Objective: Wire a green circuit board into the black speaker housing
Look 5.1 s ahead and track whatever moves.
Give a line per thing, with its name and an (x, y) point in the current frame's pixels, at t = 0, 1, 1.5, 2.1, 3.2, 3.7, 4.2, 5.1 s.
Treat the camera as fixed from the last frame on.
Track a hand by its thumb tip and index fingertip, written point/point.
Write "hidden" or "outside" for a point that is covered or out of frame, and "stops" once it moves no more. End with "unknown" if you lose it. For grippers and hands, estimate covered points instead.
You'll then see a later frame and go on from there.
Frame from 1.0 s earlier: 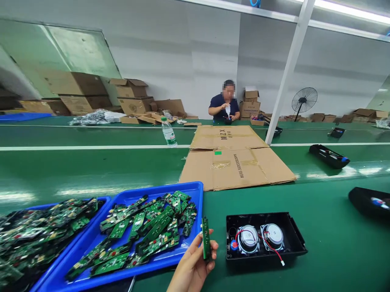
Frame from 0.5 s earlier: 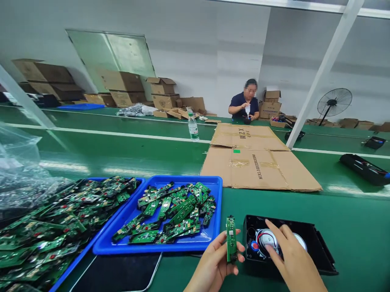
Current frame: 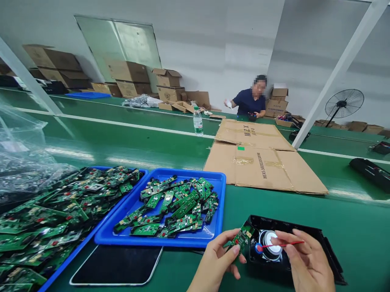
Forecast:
green circuit board: (241, 241) (244, 266) (245, 272) (244, 272) hidden hidden (284, 257) (276, 244)
red and black wire with white plug: (282, 244) (261, 255) (263, 255) (263, 254) (275, 245) (276, 250) (276, 251) (265, 232)
red and black wire with white plug: (302, 265) (302, 265) (302, 265) (302, 265) hidden hidden hidden (295, 243)
left hand: (242, 244)/(241, 231) (243, 259)/(244, 245) (253, 266)/(252, 249) (251, 276)/(252, 251) unknown
right hand: (290, 245)/(290, 230) (261, 264)/(254, 265) (254, 263)/(252, 272) (252, 268)/(249, 277) (300, 252)/(292, 262) (300, 256)/(290, 263) (299, 253)/(291, 261) (304, 247)/(297, 241)

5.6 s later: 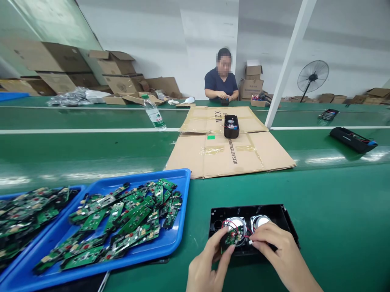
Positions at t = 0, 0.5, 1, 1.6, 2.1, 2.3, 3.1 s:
green circuit board: (233, 237) (238, 234) (243, 234) (249, 238) (247, 236) (245, 234) (249, 243)
left hand: (230, 247)/(228, 230) (238, 242)/(235, 226) (244, 237)/(243, 223) (251, 242)/(252, 229) (248, 241)/(254, 229) (247, 240)/(253, 231) (248, 247)/(261, 247)
right hand: (255, 238)/(250, 245) (255, 237)/(252, 250) (258, 235)/(253, 247) (261, 236)/(258, 252) (260, 237)/(255, 251) (257, 240)/(251, 247) (254, 241)/(252, 245)

